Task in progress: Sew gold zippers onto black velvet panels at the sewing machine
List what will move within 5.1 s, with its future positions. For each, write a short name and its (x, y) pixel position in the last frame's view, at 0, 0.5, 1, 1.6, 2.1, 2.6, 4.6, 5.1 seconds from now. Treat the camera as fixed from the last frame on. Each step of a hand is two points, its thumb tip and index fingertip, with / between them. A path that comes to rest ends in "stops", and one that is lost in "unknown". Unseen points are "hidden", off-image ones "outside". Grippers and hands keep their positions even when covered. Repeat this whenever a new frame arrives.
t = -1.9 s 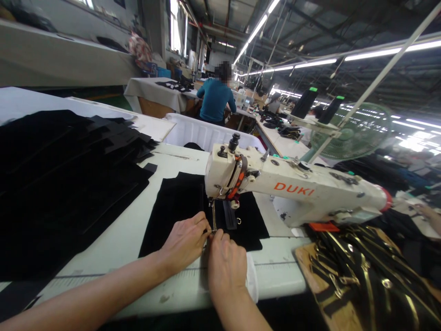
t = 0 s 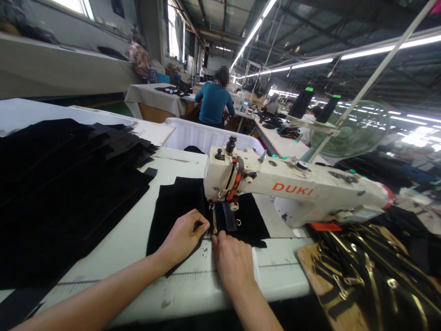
gold zipper: (215, 222) (216, 221) (215, 221) (215, 219) (214, 212) (214, 214) hidden hidden
left hand: (208, 224)/(209, 230) (209, 228)/(211, 234) (209, 228)/(211, 236) (207, 245)/(221, 235) (200, 237)/(220, 225) (205, 239)/(220, 222) unknown
right hand: (219, 239)/(220, 244) (219, 237)/(223, 242) (217, 233)/(219, 240) (226, 241)/(215, 225) (227, 232)/(210, 220) (228, 231)/(210, 218) unknown

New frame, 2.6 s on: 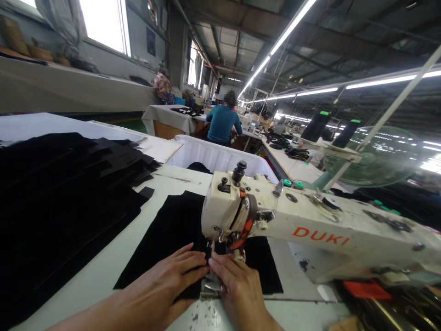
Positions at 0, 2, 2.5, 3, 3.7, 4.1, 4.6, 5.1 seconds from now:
black velvet panel: (181, 232) hidden hidden (194, 236) (181, 226) stops

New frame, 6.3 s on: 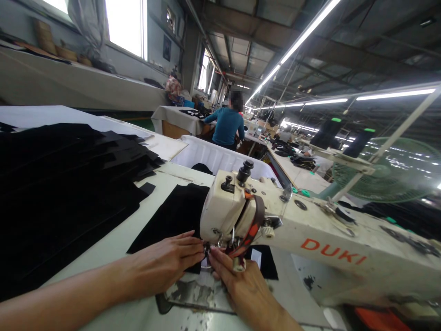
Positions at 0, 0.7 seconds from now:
left hand: (186, 263)/(212, 257) (188, 274)/(212, 258)

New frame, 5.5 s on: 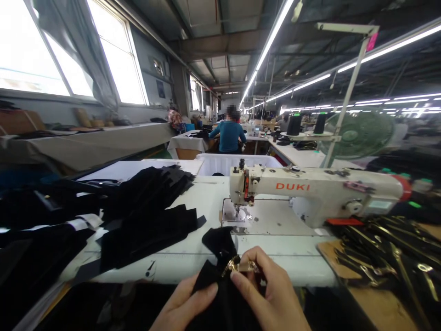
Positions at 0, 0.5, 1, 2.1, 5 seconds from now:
black velvet panel: (220, 285) (208, 286) (209, 292) (215, 305) hidden
gold zipper: (233, 265) (232, 286) (238, 290) (238, 298) hidden
right hand: (236, 272)/(241, 278) (221, 305)/(226, 279) (227, 292)/(230, 289) (234, 299)/(237, 302) unknown

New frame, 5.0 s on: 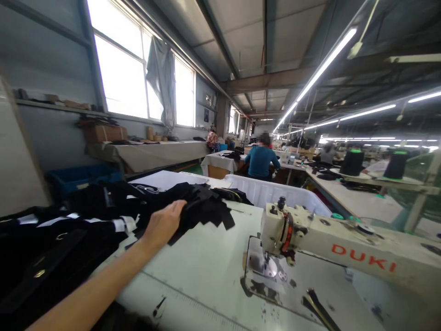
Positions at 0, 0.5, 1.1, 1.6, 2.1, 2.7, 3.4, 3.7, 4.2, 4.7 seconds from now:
black velvet panel: (45, 267) (16, 288) (146, 250) (242, 283) (246, 283) (250, 277) (248, 268) (247, 266) (242, 269) (244, 269)
gold zipper: hidden hidden outside (278, 319) (277, 318) (276, 315) (275, 306) (270, 306) (272, 304) (272, 307)
left hand: (183, 217)/(188, 209) (131, 241)/(128, 228) (156, 257)/(152, 263) (244, 274)/(244, 271) (253, 284)/(259, 262) (263, 292)/(270, 273) (262, 286)/(273, 270) (260, 283)/(271, 267) (260, 288)/(267, 272) (261, 282)/(270, 271)

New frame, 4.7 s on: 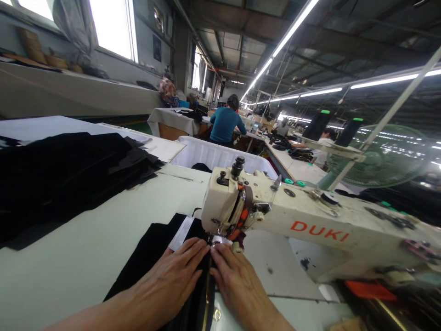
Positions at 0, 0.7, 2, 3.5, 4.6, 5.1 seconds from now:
black velvet panel: (164, 274) (165, 270) (143, 311) hidden (164, 261) (162, 263)
gold zipper: (208, 296) (212, 290) outside (209, 285) (208, 288) (209, 282)
left hand: (198, 270)/(212, 252) (196, 277)/(213, 254) outside unknown
right hand: (215, 270)/(210, 249) (221, 268)/(210, 249) outside (224, 271)/(204, 256) (225, 255)/(221, 250) (224, 247)/(223, 248)

